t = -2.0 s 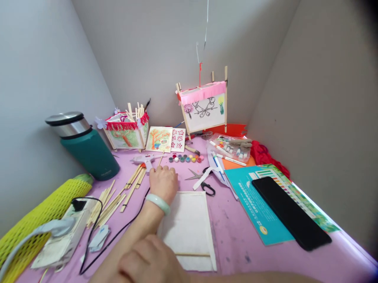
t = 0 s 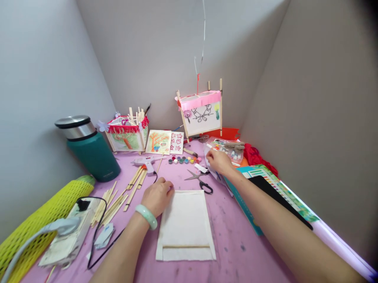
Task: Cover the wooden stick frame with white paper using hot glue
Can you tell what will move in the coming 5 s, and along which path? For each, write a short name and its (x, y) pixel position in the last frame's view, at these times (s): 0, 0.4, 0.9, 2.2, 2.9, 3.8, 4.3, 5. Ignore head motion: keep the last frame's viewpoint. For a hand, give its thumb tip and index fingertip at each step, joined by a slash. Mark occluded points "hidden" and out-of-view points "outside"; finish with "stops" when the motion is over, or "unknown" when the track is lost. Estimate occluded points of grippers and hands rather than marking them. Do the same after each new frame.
left hand: (171, 189)/(173, 189) (169, 191)/(174, 192) (168, 184)/(173, 185) (187, 206)/(186, 197) (184, 204)/(185, 203) (187, 186)/(191, 183) (188, 187)/(184, 187) (186, 185)/(184, 182)
right hand: (212, 156)/(209, 155) (209, 184)/(209, 186) (210, 176)/(210, 177) (191, 195)/(191, 199) (194, 190)/(191, 192) (195, 198)/(186, 188) (195, 203)/(184, 191) (198, 208)/(183, 188)

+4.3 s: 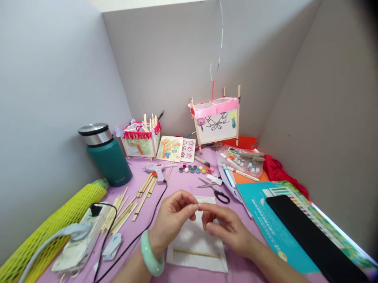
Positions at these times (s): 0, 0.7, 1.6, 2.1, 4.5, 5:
left hand: (201, 205)/(196, 204) (200, 202)/(197, 198) (197, 202)/(195, 198) (197, 200)/(197, 201) (189, 194)/(188, 203) outside
right hand: (209, 225)/(197, 208) (213, 232)/(196, 205) (220, 244)/(193, 203) (204, 228)/(194, 205) (215, 211)/(208, 194) (223, 194)/(216, 185)

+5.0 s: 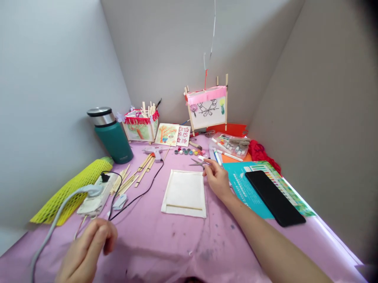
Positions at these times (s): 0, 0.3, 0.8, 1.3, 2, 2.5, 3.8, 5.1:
lilac hot glue gun: (155, 152) (155, 152) (155, 152) (154, 146) (215, 217) (216, 226) (181, 206) (198, 212)
right hand: (207, 166)/(203, 160) (206, 168)/(202, 163) (200, 173)/(195, 171) (200, 172)/(195, 172) (199, 228)/(195, 213) (204, 227)/(199, 253) (170, 207)/(170, 224) (189, 212)/(190, 229)

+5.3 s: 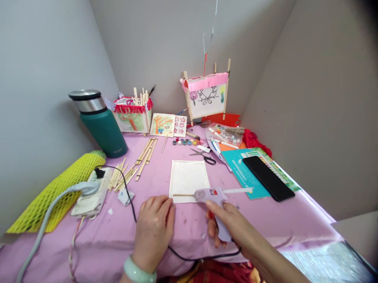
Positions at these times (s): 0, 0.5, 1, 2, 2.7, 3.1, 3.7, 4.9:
lilac hot glue gun: (213, 199) (222, 200) (232, 201) (228, 202) (204, 198) (199, 176) hidden (152, 151)
right hand: (205, 199)/(208, 216) (212, 200)/(215, 218) (223, 200)/(225, 218) (217, 202)/(221, 220) (197, 201)/(203, 220) (198, 173)/(187, 190) (177, 152)/(176, 159) (214, 202)/(215, 202)

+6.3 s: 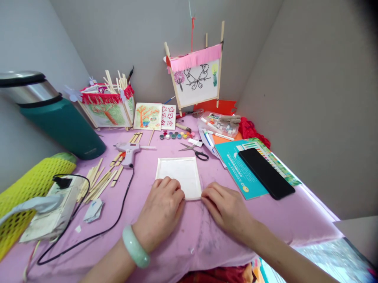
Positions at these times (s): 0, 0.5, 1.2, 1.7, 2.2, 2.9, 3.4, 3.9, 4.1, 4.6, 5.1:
left hand: (183, 198)/(183, 204) (183, 198)/(183, 204) (183, 194)/(182, 202) (180, 194)/(180, 199) (182, 191)/(180, 194) (152, 207)/(157, 202) (150, 208)/(154, 204) (150, 205)/(154, 207) (151, 204)/(155, 206) (150, 202)/(153, 205) (150, 196)/(151, 196)
right hand: (205, 198)/(203, 200) (204, 203)/(205, 206) (203, 192)/(205, 196) (203, 193)/(204, 193) (191, 194)/(185, 195) (182, 196)/(177, 197) (165, 200)/(164, 201) (164, 200)/(163, 200) (164, 200)/(164, 201) (165, 197)/(165, 200) (167, 196)/(165, 198)

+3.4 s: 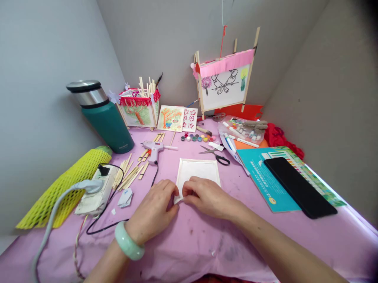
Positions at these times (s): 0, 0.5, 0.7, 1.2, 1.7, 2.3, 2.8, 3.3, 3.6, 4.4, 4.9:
left hand: (174, 203)/(178, 200) (173, 201)/(177, 203) (174, 200)/(177, 203) (173, 198)/(176, 201) (173, 193)/(173, 192) (175, 191)/(174, 187) (171, 182)/(172, 184) (188, 208)/(199, 204) (191, 211)/(199, 205) (193, 208)/(200, 204) (186, 193)/(190, 190)
right hand: (187, 198)/(185, 199) (186, 198)/(185, 198) (186, 198)/(186, 199) (187, 196)/(187, 198) (189, 194)/(187, 196) (188, 195)/(185, 197) (207, 192)/(200, 194) (203, 204)/(200, 205) (208, 199)/(202, 200) (212, 203)/(212, 208) (226, 159)/(222, 163)

